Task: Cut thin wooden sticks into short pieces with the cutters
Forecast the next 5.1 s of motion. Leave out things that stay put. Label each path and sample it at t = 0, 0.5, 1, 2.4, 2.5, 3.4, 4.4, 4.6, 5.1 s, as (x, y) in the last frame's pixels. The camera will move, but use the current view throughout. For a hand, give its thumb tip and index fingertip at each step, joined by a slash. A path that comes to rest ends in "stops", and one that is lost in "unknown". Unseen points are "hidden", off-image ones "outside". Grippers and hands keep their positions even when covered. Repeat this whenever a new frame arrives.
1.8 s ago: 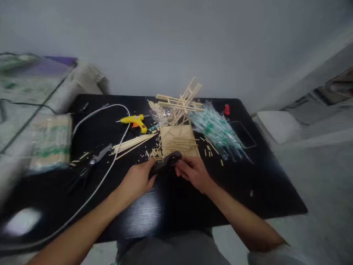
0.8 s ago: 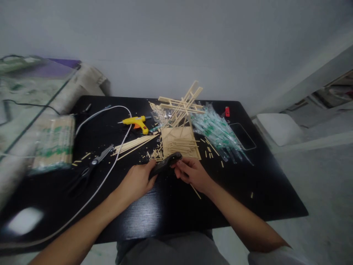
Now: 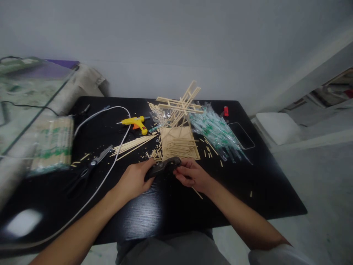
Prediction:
left hand: (150, 174)/(155, 170) (152, 173)/(154, 172) (153, 172)/(154, 172) (152, 172)/(153, 171) (153, 171)/(154, 171) (161, 170)/(155, 172) stops
right hand: (176, 167)/(175, 174) (176, 164)/(175, 172) (174, 162)/(173, 169) stops

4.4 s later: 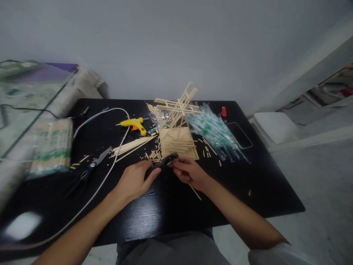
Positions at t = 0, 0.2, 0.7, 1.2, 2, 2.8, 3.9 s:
left hand: (158, 169)/(151, 174) (158, 169)/(152, 174) (158, 169)/(152, 174) (159, 169)/(152, 174) (157, 164)/(152, 175) (157, 168)/(152, 165) (158, 169)/(155, 165)

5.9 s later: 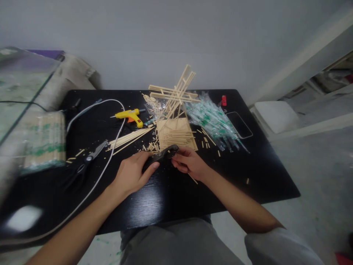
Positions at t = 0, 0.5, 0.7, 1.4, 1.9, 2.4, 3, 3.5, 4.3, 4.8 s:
black cutters: (161, 156) (160, 156) (160, 156) (159, 155) (158, 155) (157, 153) (149, 146) (151, 148) stops
long thin wooden stick: (184, 168) (184, 168) (184, 169) (181, 168) (181, 168) (180, 168) (178, 172) (177, 175) stops
left hand: (156, 163)/(155, 156) (156, 163)/(153, 160) (156, 162)/(152, 162) (155, 160)/(152, 161) (155, 161)/(150, 165) (154, 158)/(144, 169) (156, 157)/(153, 157) (158, 161)/(157, 161) (156, 160)/(153, 164) (157, 161)/(155, 165)
right hand: (171, 155)/(170, 157) (170, 155)/(170, 157) (170, 155)/(169, 158) (170, 155)/(171, 158) (169, 155)/(170, 158) (170, 154)/(171, 157) (164, 162)/(159, 154) (161, 166)/(162, 159) (160, 167)/(163, 166) (160, 168)/(163, 166)

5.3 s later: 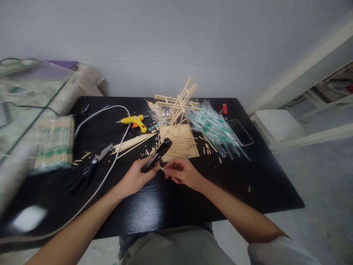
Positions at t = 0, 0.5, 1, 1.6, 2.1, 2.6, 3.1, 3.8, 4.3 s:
right hand: (164, 172)/(165, 171) (167, 163)/(169, 166) (164, 169)/(165, 171) (165, 167)/(164, 172) (167, 161)/(166, 166) (165, 166)/(166, 169) stops

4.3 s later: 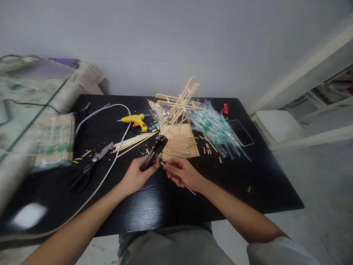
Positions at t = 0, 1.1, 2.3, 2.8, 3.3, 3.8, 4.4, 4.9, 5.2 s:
black cutters: (154, 153) (153, 152) (154, 152) (150, 149) (151, 151) (148, 147) stops
long thin wooden stick: (178, 178) (178, 180) (181, 177) (177, 179) (176, 181) (171, 189) stops
left hand: (159, 163)/(157, 169) (160, 163)/(157, 166) (158, 163)/(156, 166) (160, 161)/(159, 160) (160, 162)/(157, 166) (157, 156)/(150, 166) stops
right hand: (165, 166)/(165, 169) (164, 169)/(167, 169) (169, 160)/(171, 162) (165, 164)/(168, 167) (164, 169)/(165, 171) (172, 158)/(170, 158) (176, 158)/(172, 160) stops

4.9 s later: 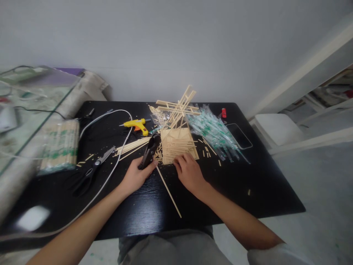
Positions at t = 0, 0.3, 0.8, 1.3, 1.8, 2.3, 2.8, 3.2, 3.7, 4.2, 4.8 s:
black cutters: (149, 152) (150, 152) (153, 154) (155, 154) (152, 153) (152, 151) (147, 161) (143, 162) (140, 172) (147, 173) (147, 173)
long thin wooden stick: (168, 191) (169, 191) (168, 192) (167, 198) (164, 202) (158, 176) (153, 158) (151, 158) (154, 162) stops
short wooden stick: hidden hidden (164, 176) (164, 178) (162, 179) (175, 167) (160, 165) (159, 165) stops
left hand: (158, 162)/(154, 168) (159, 161)/(152, 170) (160, 163)/(156, 168) (162, 165)/(158, 170) (161, 167)/(157, 170) (160, 161)/(154, 170) (163, 173)/(153, 170) (156, 170)/(151, 168) (133, 178)/(135, 165) (140, 179)/(144, 164) (132, 178)/(139, 171)
right hand: (176, 161)/(174, 163) (176, 162)/(173, 163) (162, 178)/(161, 176) (162, 178)/(161, 178) (164, 178)/(160, 175) (165, 173)/(162, 171) (160, 174)/(159, 174) (160, 176)/(159, 161) stops

